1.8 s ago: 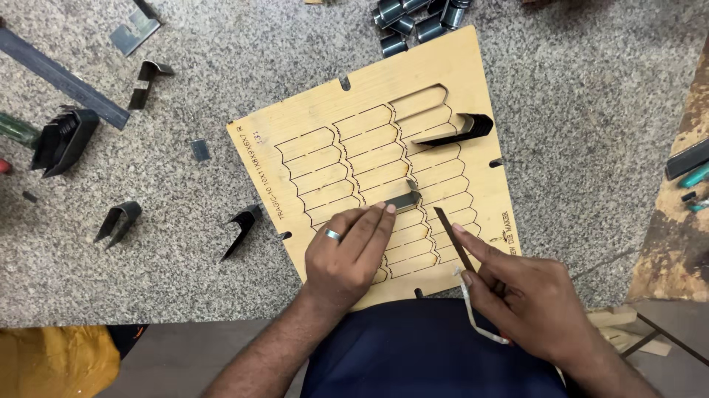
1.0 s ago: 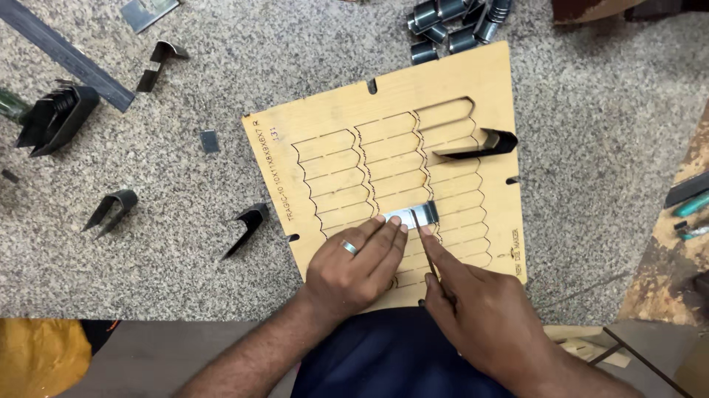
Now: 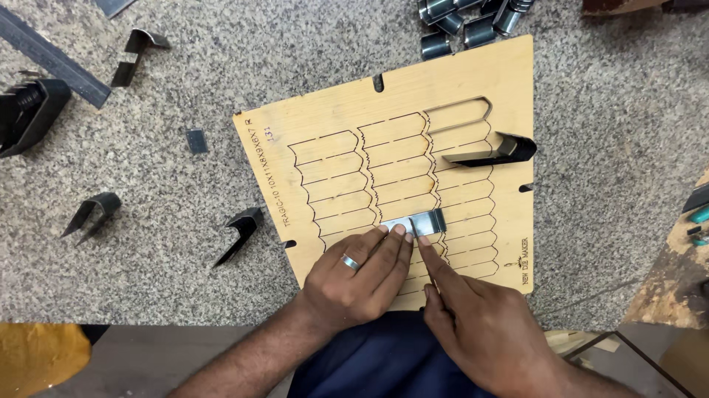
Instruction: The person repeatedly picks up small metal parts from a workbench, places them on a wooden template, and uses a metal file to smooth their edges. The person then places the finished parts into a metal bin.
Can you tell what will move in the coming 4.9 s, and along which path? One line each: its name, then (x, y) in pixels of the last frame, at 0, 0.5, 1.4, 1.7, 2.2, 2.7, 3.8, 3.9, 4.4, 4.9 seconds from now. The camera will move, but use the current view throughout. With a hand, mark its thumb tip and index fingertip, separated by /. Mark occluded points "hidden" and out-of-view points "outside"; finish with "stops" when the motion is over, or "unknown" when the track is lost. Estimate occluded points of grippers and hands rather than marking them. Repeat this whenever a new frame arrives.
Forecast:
flat metal file with white loop: (424, 256) (419, 252) (417, 249) (415, 250) (654, 259) (600, 216) (586, 193) (588, 191) (577, 185) (576, 180)
bent steel strip: (417, 223) (418, 224) (417, 226) (415, 224) (417, 223) (286, 238) (266, 266) (249, 251) (237, 227) (212, 215)
left hand: (397, 246)/(404, 235) (401, 245)/(404, 233) (399, 245)/(404, 233) (397, 245)/(403, 230) (394, 240)/(401, 234) (263, 262)/(261, 259) (251, 282)/(250, 287) (244, 265)/(241, 270) (252, 240)/(209, 227) (216, 228)/(187, 220)
right hand: (428, 300)/(421, 240) (423, 299)/(423, 245) (419, 303)/(418, 243) (420, 300)/(416, 243) (647, 294)/(690, 230) (590, 232)/(617, 194) (573, 214)/(606, 181) (575, 211)/(607, 182) (565, 207)/(597, 181) (562, 204)/(596, 174)

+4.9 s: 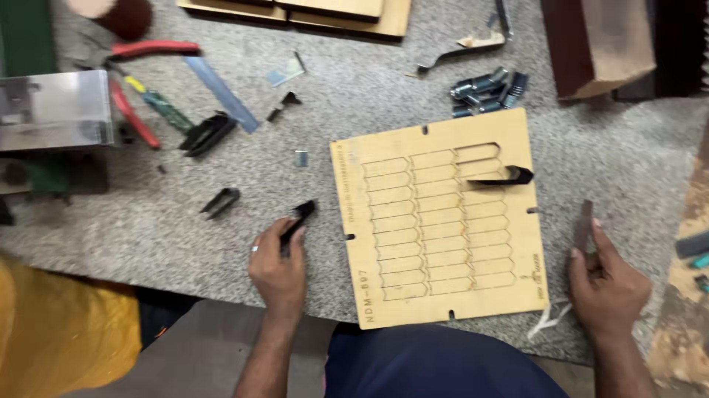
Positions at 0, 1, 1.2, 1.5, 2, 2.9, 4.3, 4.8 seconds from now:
flat metal file with white loop: (583, 230) (579, 216) (582, 219) (580, 219) (580, 218) (580, 217) (584, 216) (588, 220)
nested bunch of dark bent steel strips: (204, 132) (188, 122) (191, 120) (187, 122) (159, 123) (162, 130) (173, 128) (179, 126)
left hand: (301, 228)/(286, 216) (169, 149)/(163, 133) (162, 144)/(162, 129) (164, 138)/(163, 129) (139, 138)/(138, 131) (140, 144)/(134, 136) (169, 144)/(164, 141) (175, 149)/(165, 145)

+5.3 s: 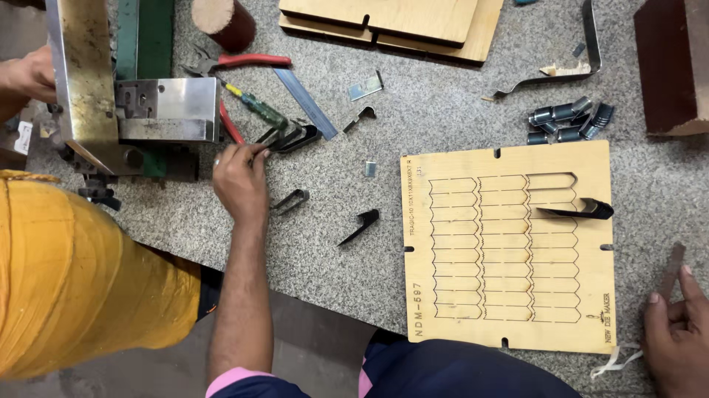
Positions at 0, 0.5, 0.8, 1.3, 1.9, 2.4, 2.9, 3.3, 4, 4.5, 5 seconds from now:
flat metal file with white loop: (671, 273) (674, 277) (674, 276) (681, 281) (680, 287) (686, 291) (689, 294) (691, 291) (478, 241) (466, 237) (471, 236)
bent steel strip: hidden hidden hidden (285, 139) (465, 211) (462, 200) (465, 201) (466, 204) stops
nested bunch of dark bent steel strips: (273, 137) (269, 138) (268, 138) (274, 136) (279, 153) stops
left hand: (263, 153)/(258, 151) (266, 156)/(262, 151) (272, 153)/(271, 148) (268, 153)/(266, 147) (438, 223)/(440, 215) (432, 215)/(446, 201) (434, 215)/(448, 203) (441, 219)/(447, 207) (445, 225)/(452, 210) (449, 220)/(454, 210) (449, 220)/(454, 210)
right hand: (653, 301)/(688, 276) (656, 304)/(692, 277) (656, 303)/(692, 275) (661, 306)/(695, 278) (666, 308)/(699, 285) (672, 314)/(706, 290) (677, 314)/(708, 292) (681, 312)/outside (473, 271)/(481, 229) (463, 267)/(469, 229) (465, 266)/(471, 227)

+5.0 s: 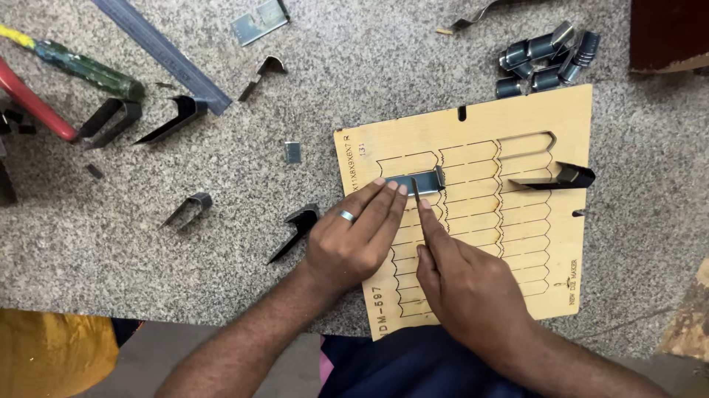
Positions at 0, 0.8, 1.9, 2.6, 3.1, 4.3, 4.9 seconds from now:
flat metal file with white loop: (422, 216) (414, 212) (412, 209) (494, 242) (501, 240) (492, 241) (490, 242)
bent steel strip: (417, 182) (416, 181) (414, 181) (324, 160) (116, 102) (133, 113) (133, 113)
dark hooked steel strips: (174, 121) (174, 121) (174, 121) (174, 121) (174, 121) (189, 118) (201, 112)
left hand: (395, 201)/(400, 186) (394, 199)/(400, 185) (390, 200)/(398, 184) (294, 184)/(301, 174) (96, 134)/(94, 131) (189, 133)/(174, 126) (183, 138)/(165, 126)
right hand: (418, 254)/(423, 204) (413, 260)/(419, 206) (415, 261)/(416, 206) (497, 274)/(501, 231) (510, 273)/(511, 231) (500, 274)/(502, 235) (496, 278)/(497, 235)

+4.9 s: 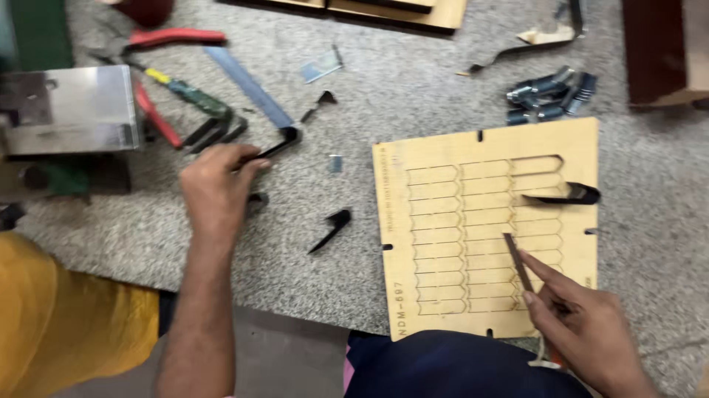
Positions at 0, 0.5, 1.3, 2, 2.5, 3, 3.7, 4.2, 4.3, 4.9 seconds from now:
flat metal file with white loop: (521, 269) (512, 268) (503, 253) (501, 252) (500, 252) (455, 228) (441, 218) stops
bent steel strip: (271, 146) (333, 159) (447, 184) (446, 184) (447, 190) (441, 196) (445, 194) stops
left hand: (264, 160)/(253, 149) (321, 188)/(336, 178) (413, 200)/(428, 189) (414, 202)/(428, 189) (421, 206)/(429, 194) (424, 212)/(429, 201) stops
right hand: (526, 304)/(527, 262) (517, 295)/(517, 250) (506, 284)/(509, 240) (505, 281)/(507, 237) (502, 285)/(504, 239) (451, 256)/(454, 212) (439, 263)/(445, 219) stops

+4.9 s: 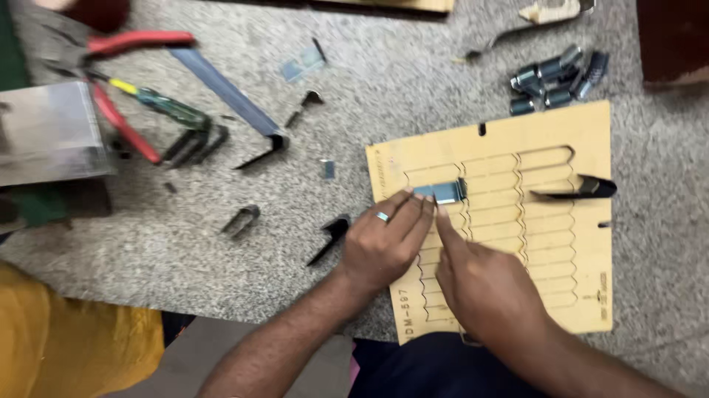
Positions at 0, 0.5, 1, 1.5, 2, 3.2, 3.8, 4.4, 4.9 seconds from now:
flat metal file with white loop: (438, 219) (461, 255) (459, 245) (459, 246) (459, 245) (459, 250) (474, 242) stops
bent steel strip: (442, 192) (323, 175) (206, 158) (192, 134) (209, 132) stops
bent steel strip: hidden hidden hidden hidden hidden (247, 151) (439, 177) stops
left hand: (420, 217)/(425, 201) (308, 178)/(312, 179) (193, 184)/(193, 177) (176, 155)/(171, 153) (239, 166)/(236, 155) (220, 160)/(208, 154) (410, 209)/(418, 182) (412, 203)/(419, 184) (407, 200)/(416, 183)
right hand: (439, 269)/(440, 217) (459, 290)/(455, 235) (464, 283)/(459, 229) (468, 284)/(459, 232) (463, 282)/(459, 232) (461, 285)/(456, 229) (477, 281)/(473, 225) stops

